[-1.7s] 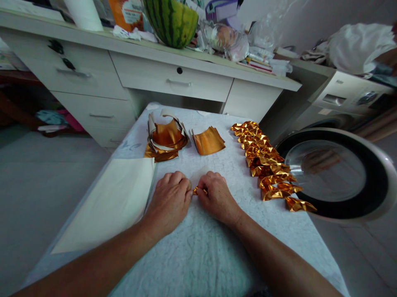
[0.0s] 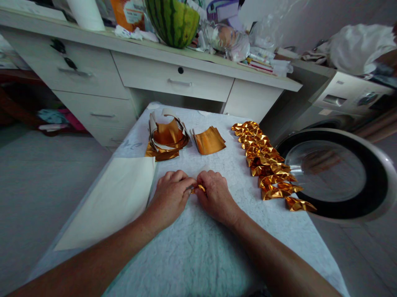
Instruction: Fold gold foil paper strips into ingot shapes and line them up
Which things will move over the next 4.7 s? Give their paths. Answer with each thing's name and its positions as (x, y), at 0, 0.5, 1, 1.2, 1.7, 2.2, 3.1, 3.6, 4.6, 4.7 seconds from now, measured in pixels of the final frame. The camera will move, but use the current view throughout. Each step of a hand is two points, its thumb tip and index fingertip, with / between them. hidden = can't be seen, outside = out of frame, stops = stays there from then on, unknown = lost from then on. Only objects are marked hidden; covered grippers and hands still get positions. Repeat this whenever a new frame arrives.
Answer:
gold foil paper piece with white backing: (197, 189) (198, 189) (199, 188) (199, 188) (202, 188) (204, 186) (201, 184) (202, 183) (199, 177) (198, 176)
left hand: (189, 189)/(197, 187) (189, 189)/(198, 187) (194, 189)/(198, 187) (194, 187)/(197, 188) (193, 190)/(201, 192) (195, 190)/(199, 190) (193, 191)/(194, 169) (192, 183)/(192, 178) (194, 183)/(197, 177) (195, 185)/(197, 176)
right hand: (198, 189)/(197, 186) (205, 188)/(192, 178) (204, 191)/(199, 181) (204, 190)/(197, 180) (211, 191)/(205, 182) (219, 178)/(214, 178) (211, 179)/(208, 169) (208, 186)/(209, 181) (203, 181)/(207, 178) (203, 181)/(206, 178)

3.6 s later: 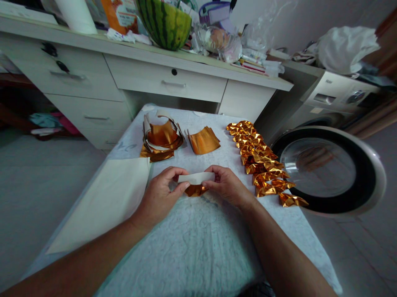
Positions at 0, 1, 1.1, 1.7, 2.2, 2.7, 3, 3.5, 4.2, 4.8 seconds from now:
gold foil paper piece with white backing: (196, 182) (192, 176) (192, 175) (191, 173) (186, 173) (184, 171) (185, 171) (187, 177) stops
left hand: (186, 183)/(187, 177) (188, 182)/(191, 176) (189, 184)/(191, 175) (188, 184)/(190, 181) (182, 184)/(185, 174) (183, 178)/(179, 163) (183, 177)/(177, 165) (184, 182)/(187, 169) (183, 181)/(190, 169) (184, 182)/(191, 172)
right hand: (202, 185)/(203, 180) (197, 180)/(201, 177) (196, 180)/(200, 177) (194, 181)/(198, 178) (205, 190)/(195, 174) (202, 185)/(193, 183) (202, 186)/(192, 184) (203, 186)/(195, 188) (201, 190)/(192, 192) (197, 192)/(193, 195)

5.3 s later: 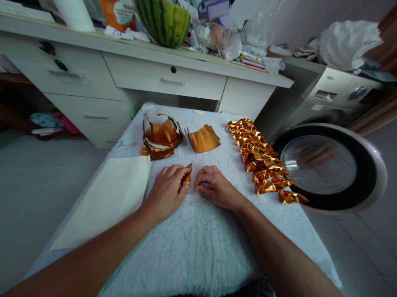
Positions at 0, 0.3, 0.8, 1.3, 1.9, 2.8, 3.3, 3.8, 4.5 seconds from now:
left hand: (186, 183)/(191, 174) (185, 184)/(187, 185) (185, 186)/(187, 188) (186, 187)/(187, 188) (189, 188)/(187, 188) (189, 188)/(187, 188) (190, 187)/(191, 183) stops
right hand: (196, 189)/(195, 190) (195, 188)/(197, 188) (195, 184)/(196, 186) (193, 182)/(193, 185) (193, 182)/(193, 185) (192, 181)/(193, 183) (192, 183)/(192, 183) (193, 185)/(189, 171) (192, 183)/(199, 155)

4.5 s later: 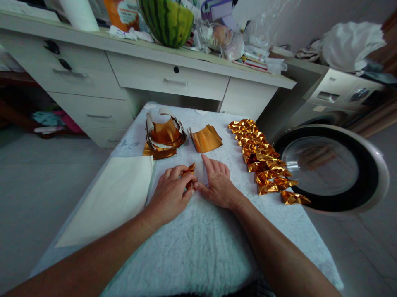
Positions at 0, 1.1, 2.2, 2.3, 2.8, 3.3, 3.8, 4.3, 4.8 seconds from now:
gold foil paper piece with white backing: (192, 177) (197, 180) (203, 182) (203, 181) (198, 178) (197, 178) (196, 174) stops
left hand: (192, 188)/(195, 185) (188, 191)/(201, 181) (191, 187)/(191, 189) (191, 185)/(191, 188) (184, 175)/(188, 175) (185, 178)/(192, 174) (197, 199)/(203, 187) (200, 200)/(202, 197) (198, 196)/(203, 190)
right hand: (195, 183)/(202, 155) (206, 171)/(204, 161) (208, 173)/(210, 171) (208, 172)/(210, 171) (205, 177)/(207, 177) (204, 177)/(202, 176) (203, 177)/(200, 174) (200, 180)/(198, 176) (200, 180)/(198, 176)

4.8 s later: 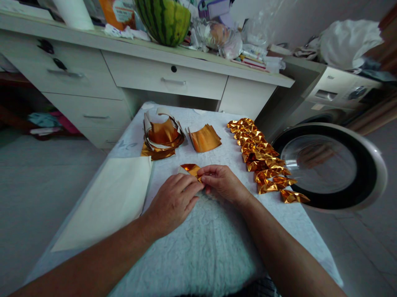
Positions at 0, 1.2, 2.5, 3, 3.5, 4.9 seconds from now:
left hand: (197, 196)/(203, 190) (194, 192)/(195, 196) (192, 189)/(193, 193) (192, 186)/(191, 190) (192, 185)/(192, 187) (191, 184)/(190, 187)
right hand: (199, 180)/(197, 176) (204, 181)/(195, 177) (204, 183)/(195, 182) (202, 183)/(199, 188) stops

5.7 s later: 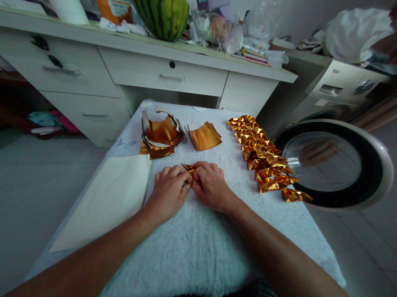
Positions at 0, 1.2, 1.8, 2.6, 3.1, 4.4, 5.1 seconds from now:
left hand: (187, 185)/(191, 185) (189, 189)/(196, 188) (189, 188)/(193, 186) (188, 188)/(201, 178) (194, 190)/(204, 190) (180, 179)/(182, 184) (185, 181)/(189, 185)
right hand: (196, 185)/(195, 183) (201, 190)/(196, 185) (198, 186)/(193, 186) (209, 177)/(202, 174) (204, 179)/(201, 172) (211, 182)/(205, 183) (211, 182)/(203, 184)

